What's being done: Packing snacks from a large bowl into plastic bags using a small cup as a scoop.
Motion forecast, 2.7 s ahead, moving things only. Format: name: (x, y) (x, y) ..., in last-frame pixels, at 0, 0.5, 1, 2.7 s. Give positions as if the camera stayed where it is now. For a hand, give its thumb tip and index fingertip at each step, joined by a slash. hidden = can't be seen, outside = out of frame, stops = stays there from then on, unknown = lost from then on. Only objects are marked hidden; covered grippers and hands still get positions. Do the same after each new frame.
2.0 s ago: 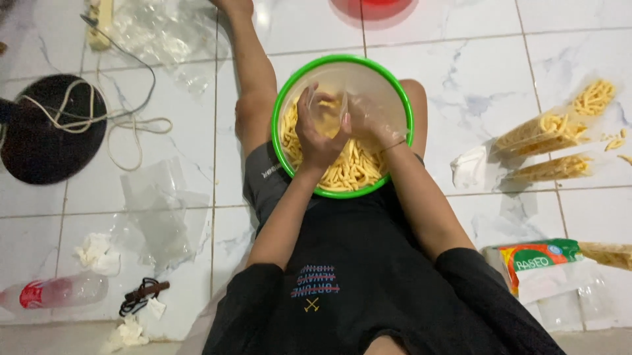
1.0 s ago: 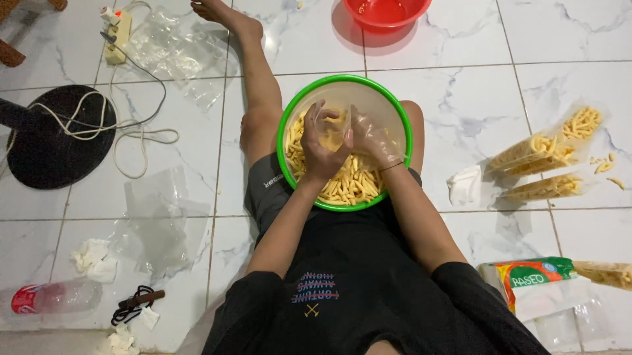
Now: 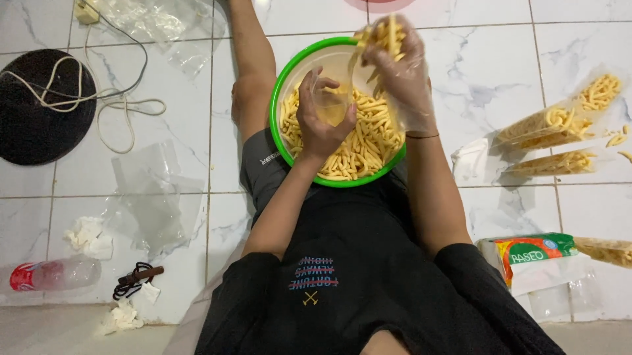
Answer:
clear plastic snack bag: (333, 103) (344, 95) (346, 95) (330, 100)
handful of yellow snack sticks: (383, 39) (360, 19) (376, 39) hidden
left hand: (351, 104)/(318, 69) (369, 105)/(328, 66) (371, 105)/(329, 66) (351, 102)/(323, 74)
right hand: (367, 44)/(373, 31) (342, 21)/(350, 10) (347, 38)/(351, 27) (354, 110)/(341, 101)

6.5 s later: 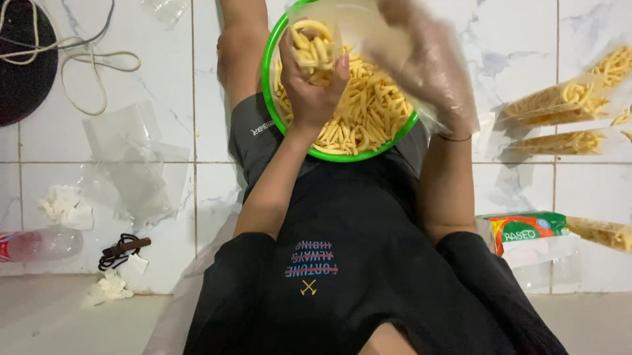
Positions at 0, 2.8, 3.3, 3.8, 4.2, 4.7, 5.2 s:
clear plastic snack bag: (315, 51) (348, 52) (347, 46) (347, 52) (346, 63) (345, 62) (342, 55)
left hand: (345, 57)/(311, 31) (373, 71)/(329, 25) (369, 63)/(320, 21) (367, 71)/(325, 26) (372, 82)/(329, 32) (365, 77)/(325, 32) (372, 79)/(323, 26)

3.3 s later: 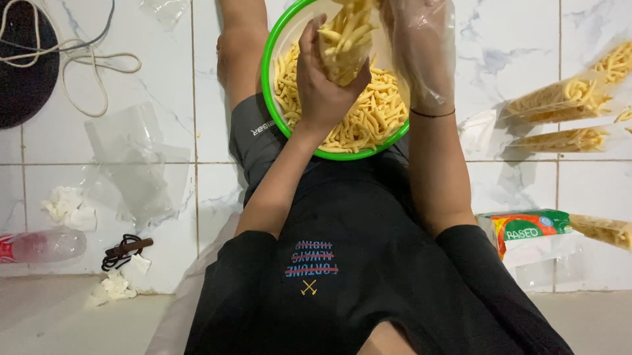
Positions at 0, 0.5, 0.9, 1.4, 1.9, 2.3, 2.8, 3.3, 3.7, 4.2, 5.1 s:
clear plastic snack bag: (346, 44) (346, 50) (346, 61) (344, 61) (342, 53) (340, 54) (344, 58) (348, 61) (346, 56) (340, 57) (355, 63)
left hand: (369, 61)/(318, 19) (367, 69)/(323, 24) (372, 80)/(328, 30) (365, 75)/(323, 31) (371, 77)/(321, 24) (366, 66)/(328, 27) (369, 72)/(325, 30) (372, 72)/(329, 30) (362, 64)/(331, 31) (360, 64)/(326, 27) (374, 85)/(319, 26)

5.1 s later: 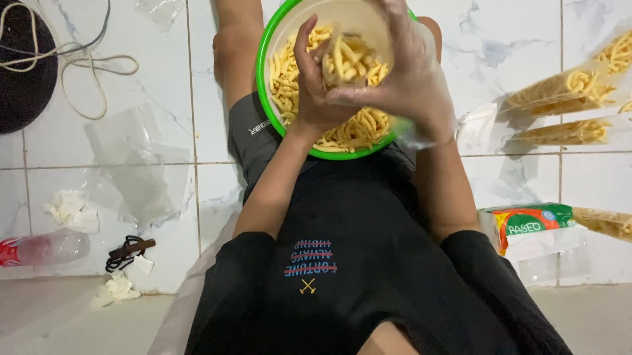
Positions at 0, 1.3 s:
clear plastic snack bag: (350, 61) (401, 29)
left hand: (370, 83)/(313, 25) (341, 56)/(346, 56)
right hand: (328, 96)/outside (389, 32)/outside

